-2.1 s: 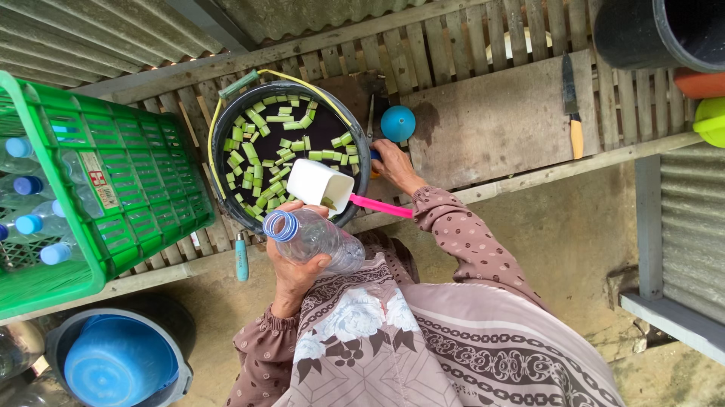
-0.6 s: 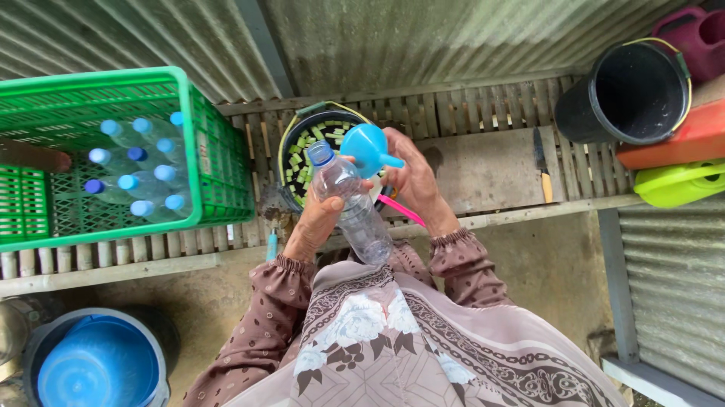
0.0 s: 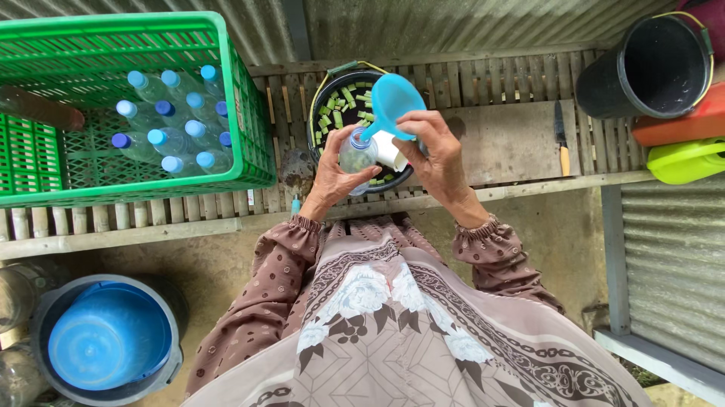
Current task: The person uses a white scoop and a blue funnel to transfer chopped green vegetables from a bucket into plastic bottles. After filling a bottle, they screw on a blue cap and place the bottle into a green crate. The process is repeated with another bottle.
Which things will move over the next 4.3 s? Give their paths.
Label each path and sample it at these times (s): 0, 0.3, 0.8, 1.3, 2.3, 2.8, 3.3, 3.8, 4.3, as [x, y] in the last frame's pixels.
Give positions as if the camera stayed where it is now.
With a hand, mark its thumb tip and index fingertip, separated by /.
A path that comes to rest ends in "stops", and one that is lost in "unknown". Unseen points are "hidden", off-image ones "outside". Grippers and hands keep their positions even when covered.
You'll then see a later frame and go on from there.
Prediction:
blue funnel: [395, 106] [361, 139] [352, 152] [342, 158] [328, 142] [323, 136] [335, 134] [335, 136] [367, 130]
white scoop with pink handle: [391, 151] [391, 151] [391, 151] [395, 146] [396, 113] [396, 85] [396, 92] [387, 102] [429, 80]
left hand: [379, 173]/[360, 128] [373, 180]/[358, 141] [373, 161]/[360, 147] [361, 161]/[355, 143] [357, 144]/[344, 137] [340, 151]/[352, 127] [356, 151]/[356, 131] [369, 141]/[353, 132] [380, 142]/[375, 144]
right hand: [395, 142]/[399, 129] [372, 171]/[368, 156] [366, 177]/[358, 165] [413, 160]/[430, 147] [414, 153]/[415, 142] [420, 143]/[417, 120] [411, 142]/[411, 122] [401, 141]/[402, 123] [454, 155]/[450, 131]

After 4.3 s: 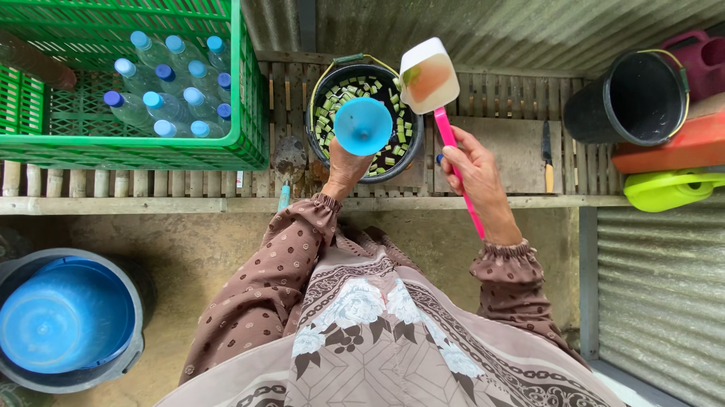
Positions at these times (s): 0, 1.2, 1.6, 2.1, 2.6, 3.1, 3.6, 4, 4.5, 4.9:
white scoop with pink handle: [429, 77] [383, 76] [386, 72] [385, 73] [387, 73] [385, 75] [387, 71] [383, 77] stops
left hand: [375, 137]/[370, 138] [375, 126]/[364, 122] stops
right hand: [446, 150]/[444, 128] [412, 161]/[416, 131] stops

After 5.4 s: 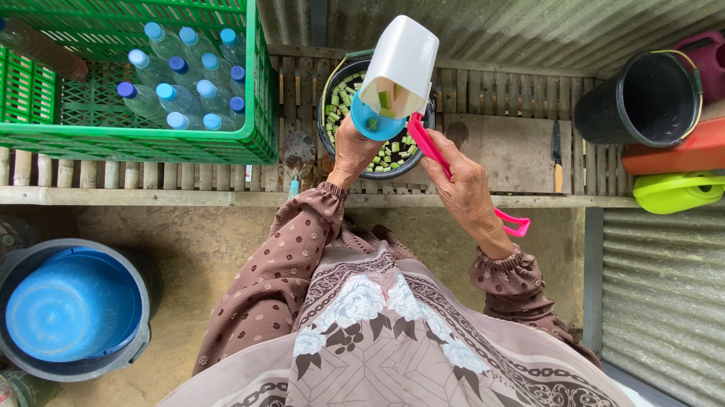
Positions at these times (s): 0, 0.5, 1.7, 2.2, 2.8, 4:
white scoop with pink handle: [400, 68] [403, 68] [399, 70] [401, 69] [407, 68] [402, 120]
right hand: [423, 160]/[430, 129] [424, 161]/[432, 130] [422, 163]/[429, 131] [421, 162]/[428, 131] [426, 162]/[435, 131] [421, 161]/[417, 150]

